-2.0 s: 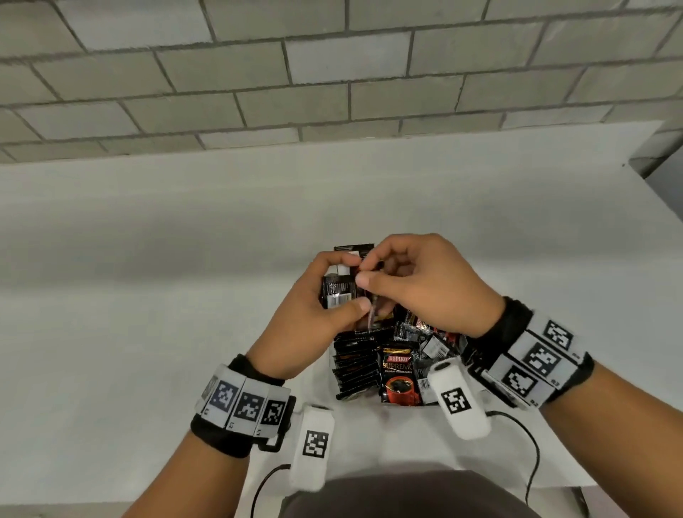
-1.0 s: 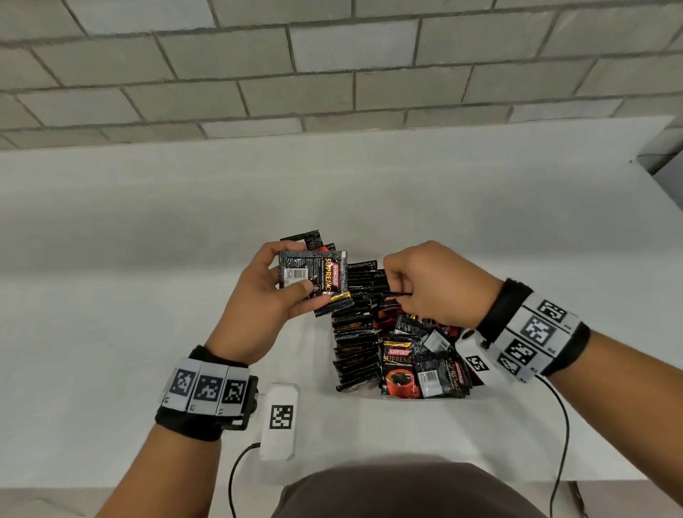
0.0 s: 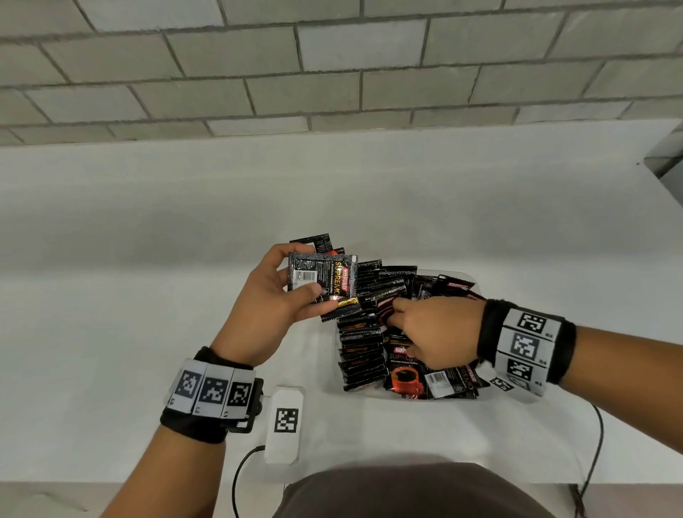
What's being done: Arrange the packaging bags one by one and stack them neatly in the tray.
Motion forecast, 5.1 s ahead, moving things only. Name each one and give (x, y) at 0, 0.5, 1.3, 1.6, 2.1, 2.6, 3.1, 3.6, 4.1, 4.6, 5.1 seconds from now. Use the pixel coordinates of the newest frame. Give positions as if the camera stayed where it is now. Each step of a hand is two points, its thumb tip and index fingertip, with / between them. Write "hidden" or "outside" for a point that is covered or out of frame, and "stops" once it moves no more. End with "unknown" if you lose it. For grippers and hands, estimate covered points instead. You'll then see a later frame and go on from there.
small stack of black coffee sachets: (322, 276) (327, 275) (316, 273) (317, 274) (346, 279) (343, 275) (316, 273) (332, 275) hidden hidden hidden
black coffee sachet with red cup: hidden hidden hidden hidden (375, 247) (391, 283) (392, 305) hidden hidden hidden hidden
black coffee sachet with red cup: hidden hidden hidden hidden hidden hidden hidden hidden (397, 252) (393, 312) (391, 317)
black coffee sachet with red cup: hidden hidden hidden hidden hidden hidden hidden hidden (319, 264) (334, 264) (352, 284)
left hand: (317, 290)/(314, 255) (322, 290)/(319, 253) (311, 285)/(306, 251) (313, 284)/(307, 252) (346, 290)/(338, 257) (342, 282)/(338, 263) (313, 279)/(309, 262) (326, 289)/(325, 264) (323, 278)/(311, 248) (323, 274)/(317, 260) (330, 275)/(336, 263)
right hand: (406, 349)/(395, 326) (415, 346)/(397, 335) (386, 291)/(384, 265) (393, 287)/(386, 260) (396, 239)/(389, 224) (400, 267)/(394, 236) (398, 303)/(401, 295) (386, 282)/(399, 265) (414, 255)/(415, 248) (397, 300)/(407, 287) (397, 315)/(406, 293)

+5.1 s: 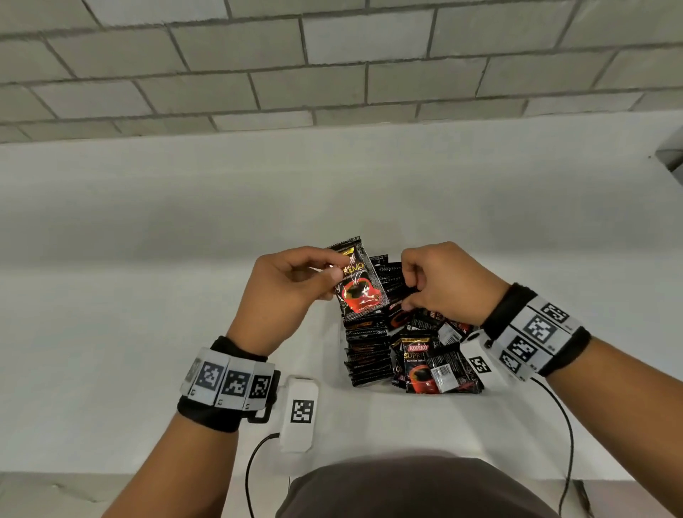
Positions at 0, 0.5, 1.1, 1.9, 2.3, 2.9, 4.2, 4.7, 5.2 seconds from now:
black coffee sachet with red cup: (357, 279) (408, 300) (402, 311) (396, 314) hidden hidden hidden hidden hidden
large bunch of black coffee sachets: hidden hidden hidden hidden hidden hidden (420, 370) (441, 341) (464, 289)
left hand: (336, 269)/(341, 257) (392, 304)/(374, 263) (385, 363)/(381, 266) (380, 376)/(382, 283) (386, 373)/(395, 302) (384, 373)/(395, 301) (384, 373)/(396, 304) (393, 380)/(397, 307) (402, 387)/(400, 296)
right hand: (403, 310)/(412, 288) (411, 267)/(404, 264) (416, 304)/(417, 303) (406, 324)/(401, 318) (424, 370)/(390, 326) (437, 374)/(399, 336) (425, 388)/(400, 371) (420, 338)/(407, 329) (459, 274)/(450, 253)

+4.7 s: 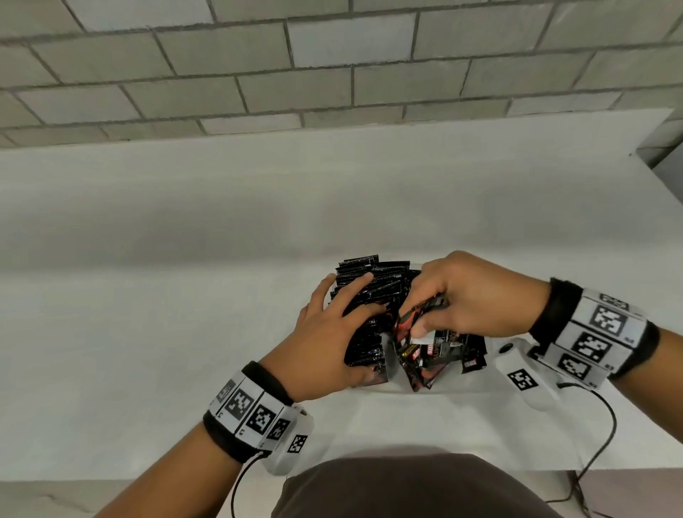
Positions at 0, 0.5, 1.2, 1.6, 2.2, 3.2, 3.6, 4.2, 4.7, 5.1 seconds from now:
large bunch of black coffee sachets: (427, 336) (448, 285) (416, 237) (400, 242) (373, 248) (363, 264) (358, 269) (296, 280) (294, 283) (286, 282)
black coffee sachet with red cup: hidden hidden hidden hidden hidden (391, 277) (397, 274) (395, 372) (370, 378) hidden
left hand: (382, 377)/(385, 305) (391, 383)/(388, 294) (401, 275)/(386, 228) (414, 273)/(386, 238) (387, 259)/(378, 229) (363, 257)/(364, 246) (360, 268)/(354, 244) (290, 276)/(286, 258) (289, 279)/(286, 259) (280, 279)/(276, 260)
right hand: (407, 335)/(393, 326) (443, 270)/(434, 250) (423, 218)/(421, 202) (407, 227)/(401, 215) (399, 240)/(407, 224) (414, 291)/(398, 282) (402, 280)/(397, 233) (408, 364)/(399, 362) (380, 384)/(394, 370) (379, 390)/(387, 340)

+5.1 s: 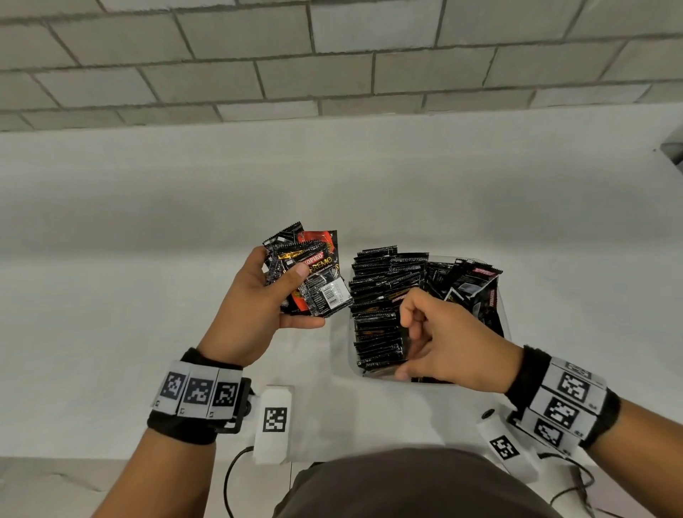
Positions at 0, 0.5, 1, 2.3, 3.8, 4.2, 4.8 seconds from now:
large bunch of black coffee sachets: (306, 270) (309, 272) (333, 276) (337, 260) (316, 294) (316, 296) (305, 278)
black coffee sachet with red cup: hidden hidden hidden (418, 281) (389, 368) (389, 375) (378, 375)
left hand: (301, 267)/(296, 248) (306, 268)/(301, 249) (333, 272)/(327, 250) (346, 265)/(339, 231) (324, 298)/(319, 273) (323, 298)/(319, 276) (311, 278)/(307, 255)
right hand: (398, 380)/(407, 330) (395, 381)/(403, 323) (398, 331)/(418, 303) (425, 266)/(420, 256) (411, 376)/(415, 355) (399, 378)/(396, 342) (399, 381)/(407, 366)

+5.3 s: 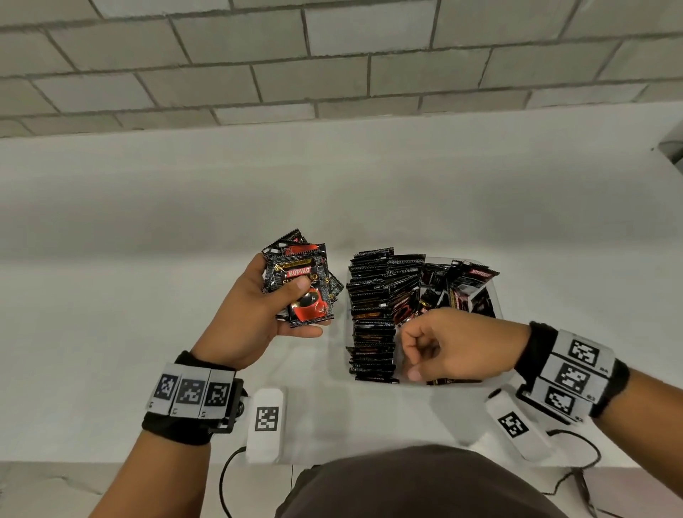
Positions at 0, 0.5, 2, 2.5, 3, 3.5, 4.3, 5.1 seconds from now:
large bunch of black coffee sachets: (300, 280) (357, 265) (316, 275) (317, 276) (313, 274) (320, 277) (353, 255) (327, 244)
black coffee sachet with red cup: hidden (377, 278) (395, 310) (400, 313) hidden hidden hidden hidden
black coffee sachet with red cup: hidden hidden hidden hidden hidden hidden (398, 242) (418, 284)
left hand: (305, 281)/(299, 256) (366, 265)/(366, 244) (321, 271)/(318, 250) (323, 274)/(320, 252) (319, 273)/(315, 250) (326, 278)/(322, 251) (363, 258)/(359, 236) (347, 261)/(331, 228)
right hand: (406, 377)/(415, 365) (380, 279)/(380, 223) (399, 310)/(422, 302) (398, 304)/(428, 294) (426, 341)/(400, 345) (419, 313)/(406, 311) (405, 253)/(418, 255) (431, 264)/(424, 262)

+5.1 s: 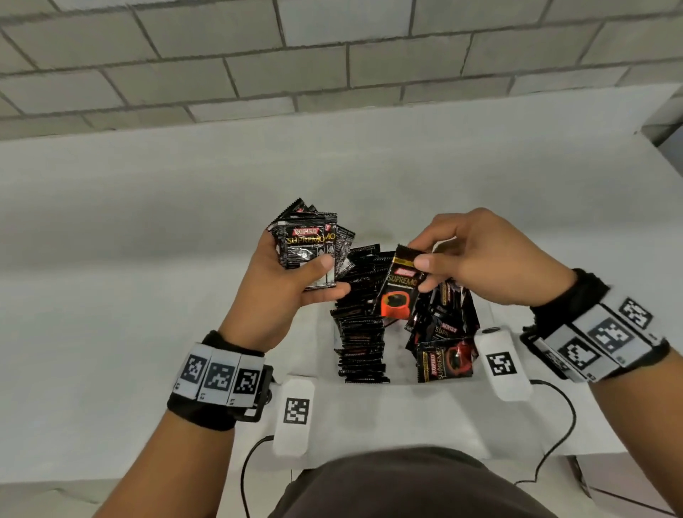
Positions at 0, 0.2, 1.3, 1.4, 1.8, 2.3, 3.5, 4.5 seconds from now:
large bunch of black coffee sachets: (308, 244) (303, 249) (326, 265) (334, 267) (339, 279) (345, 256) (312, 268) (343, 265)
black coffee sachet with red cup: (402, 283) (412, 291) (396, 321) (396, 326) (396, 326) (396, 326) hidden hidden
black coffee sachet with red cup: hidden hidden hidden hidden (379, 287) (375, 274) (399, 321) (401, 339)
left hand: (330, 261)/(313, 227) (323, 267)/(308, 235) (321, 286)/(316, 249) (330, 288)/(323, 252) (361, 298)/(352, 261) (362, 282)/(348, 249) (320, 288)/(311, 252) (360, 280)/(352, 253)
right hand: (416, 261)/(409, 259) (423, 285)/(422, 276) (396, 305)/(412, 292) (389, 276)/(406, 273) (390, 273)/(393, 260) (384, 277)/(384, 244) (402, 312)/(415, 301) (393, 276)/(394, 260)

